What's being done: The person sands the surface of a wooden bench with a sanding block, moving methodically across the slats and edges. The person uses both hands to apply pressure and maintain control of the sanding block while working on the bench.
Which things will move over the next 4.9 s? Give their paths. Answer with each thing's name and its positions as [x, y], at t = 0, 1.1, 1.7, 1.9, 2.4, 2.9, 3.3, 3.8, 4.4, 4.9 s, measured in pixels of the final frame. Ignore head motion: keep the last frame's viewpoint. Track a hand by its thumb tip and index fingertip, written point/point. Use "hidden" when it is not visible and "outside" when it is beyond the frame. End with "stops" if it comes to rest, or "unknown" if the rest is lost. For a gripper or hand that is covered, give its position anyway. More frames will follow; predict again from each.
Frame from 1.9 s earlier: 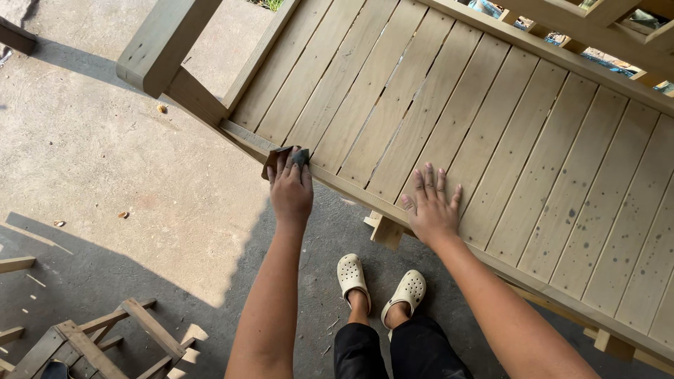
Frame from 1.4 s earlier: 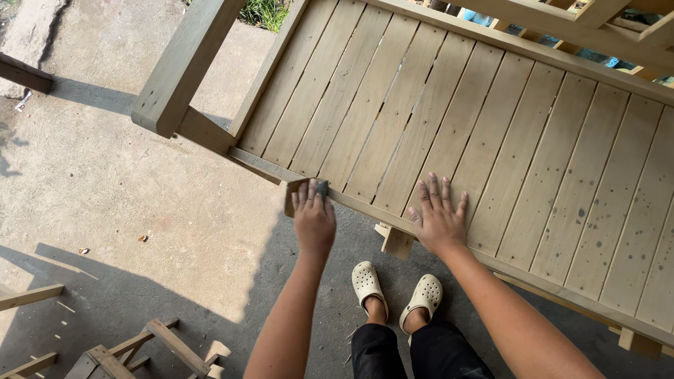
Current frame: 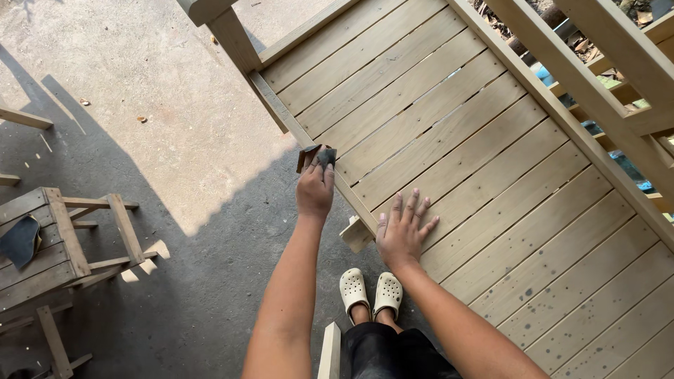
black and tan sandpaper sheet: [316, 159] [359, 231] [313, 137] [340, 175] [308, 141] [390, 208] [393, 200] [393, 182] [383, 178] [376, 170]
left hand: [331, 166]/[327, 154] [373, 223]/[366, 208] [332, 144]/[330, 131] [359, 189]/[357, 173] [336, 146]/[322, 136] [385, 192]/[389, 193] [384, 187]/[379, 174] [309, 133]/[288, 122] [311, 149]/[300, 143] [312, 148]/[305, 146]
right hand: [383, 216]/[402, 193] [380, 209]/[367, 189] [379, 211]/[369, 186] [378, 210]/[381, 178] [378, 206]/[378, 179] [425, 210]/[419, 174] [404, 191]/[398, 193] [384, 194]/[369, 171] [373, 199]/[346, 181] [374, 192]/[343, 176]

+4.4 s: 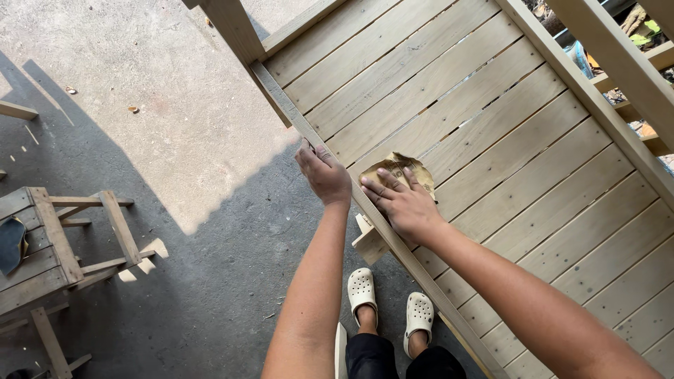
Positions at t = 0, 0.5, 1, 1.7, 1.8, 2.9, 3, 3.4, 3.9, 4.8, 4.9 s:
black and tan sandpaper sheet: [398, 179] [390, 170] [376, 159] [372, 155] [363, 144] [338, 111] [335, 109] [321, 91] [353, 128] [395, 185] [401, 189]
left hand: [319, 147]/[307, 140] [320, 146]/[312, 143] [315, 149]/[309, 148] [317, 157]/[313, 153] [317, 157]/[313, 154] [322, 156]/[318, 153] [322, 156]/[317, 154] [322, 155]/[316, 153] [322, 150]/[316, 148] [330, 165]/[326, 168] [341, 177]/[335, 177]
right hand: [387, 202]/[358, 182] [388, 194]/[354, 176] [375, 184]/[344, 166] [373, 182]/[342, 167] [364, 174]/[335, 159] [321, 145]/[304, 121] [320, 138]/[299, 117] [311, 111]/[282, 96] [342, 153]/[322, 136] [387, 215]/[363, 195] [395, 219]/[368, 199]

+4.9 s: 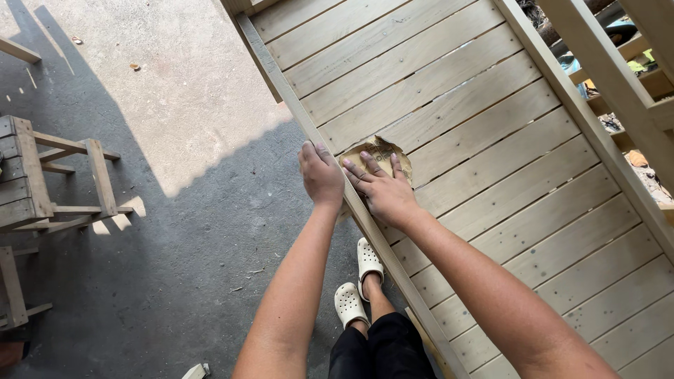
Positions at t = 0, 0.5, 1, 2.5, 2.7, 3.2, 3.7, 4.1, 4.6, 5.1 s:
black and tan sandpaper sheet: [376, 165] [411, 267] [351, 175] [324, 181] [343, 207] [346, 202] [330, 182] [324, 173] [313, 154] [376, 243]
left hand: [319, 145]/[314, 146] [352, 208]/[350, 202] [333, 209]/[333, 205] [364, 202]/[355, 178] [369, 212]/[363, 189] [366, 205]/[369, 185] [356, 206]/[357, 187] [349, 186]/[350, 169] [335, 161]/[335, 143] [406, 257]/[382, 227]
right hand: [366, 195]/[343, 171] [393, 293]/[390, 258] [334, 202]/[328, 172] [377, 188]/[376, 163] [377, 188]/[377, 164] [377, 189]/[377, 164] [376, 190]/[377, 165] [378, 191]/[379, 165] [380, 191]/[380, 165] [384, 189]/[384, 162]

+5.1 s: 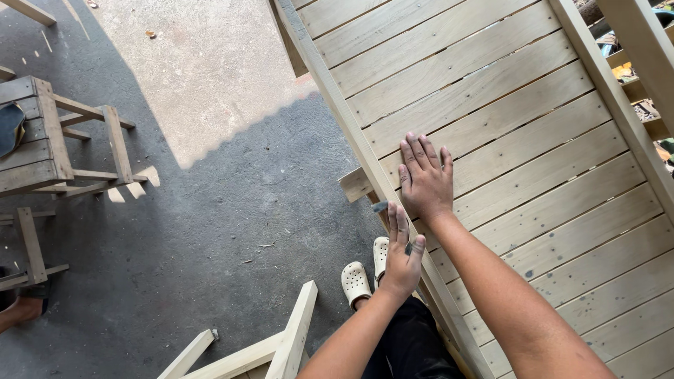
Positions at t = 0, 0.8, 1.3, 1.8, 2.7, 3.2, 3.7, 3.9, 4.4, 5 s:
black and tan sandpaper sheet: [392, 221] [355, 171] [352, 158] [348, 152] [346, 154] [343, 151] [349, 154] [329, 113] [333, 118] [347, 145]
left hand: [420, 236]/[399, 206] [362, 164]/[363, 151] [357, 150]/[351, 133] [353, 147]/[347, 130] [345, 143]/[343, 130] [337, 139]/[338, 127] [341, 146]/[344, 132] [320, 107]/[329, 92] [316, 117]/[327, 103] [327, 134]/[340, 119]
right hand: [402, 168]/[404, 141] [405, 167]/[407, 141] [403, 165]/[408, 139] [371, 136]/[366, 110] [369, 141]/[366, 114] stops

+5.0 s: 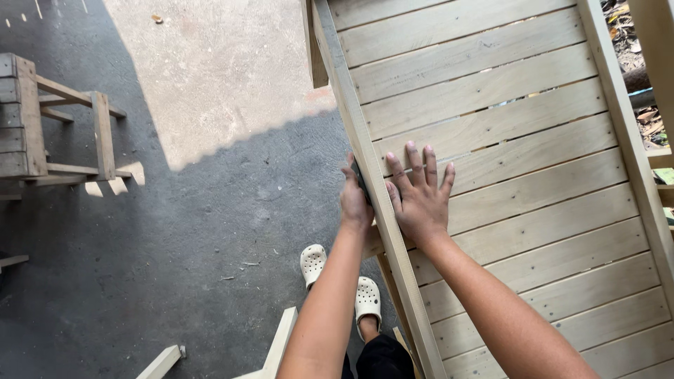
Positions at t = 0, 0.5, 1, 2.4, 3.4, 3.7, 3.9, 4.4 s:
black and tan sandpaper sheet: [359, 179] [359, 176] [352, 147] [351, 141] [335, 87] [352, 144] [324, 51] [350, 132]
left hand: [340, 166]/[355, 150] [344, 148]/[373, 144] [334, 120]/[356, 112] [331, 102]/[351, 98] [319, 82]/[357, 79] [332, 101]/[363, 101] [315, 43]/[327, 37] [350, 129]/[353, 119]
right hand: [387, 184]/[390, 154] [377, 142]/[381, 111] [369, 116]/[375, 85] [371, 120]/[377, 88] [370, 119]/[377, 87] [369, 118]/[376, 86] [370, 117]/[377, 85] [374, 113]/[380, 82]

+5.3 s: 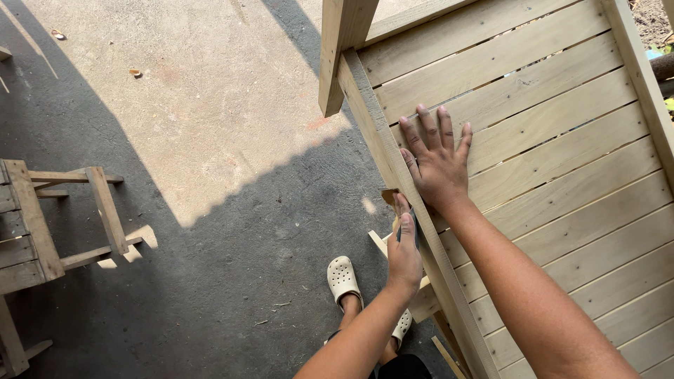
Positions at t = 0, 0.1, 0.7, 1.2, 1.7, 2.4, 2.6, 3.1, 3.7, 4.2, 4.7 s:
black and tan sandpaper sheet: [397, 208] [377, 167] [383, 184] [390, 208] [400, 232] [377, 181] [410, 238] [413, 245] [390, 205] [441, 313] [453, 342]
left hand: [401, 198]/[397, 183] [383, 174]/[389, 163] [389, 194]/[388, 176] [398, 208]/[392, 188] [403, 218]/[396, 200] [380, 188]/[398, 180] [405, 222]/[404, 204] [413, 238]/[403, 217] [385, 197]/[409, 184] [450, 314]/[443, 290] [443, 319]/[452, 296]
right hand: [402, 151]/[402, 119] [402, 151]/[402, 119] [398, 144]/[400, 113] [424, 199]/[419, 169] [420, 199]/[415, 170] [420, 200]/[414, 171] [418, 198]/[412, 170] [420, 203]/[419, 175] [446, 262]/[442, 235] [448, 261]/[444, 234] [458, 290]/[455, 262]

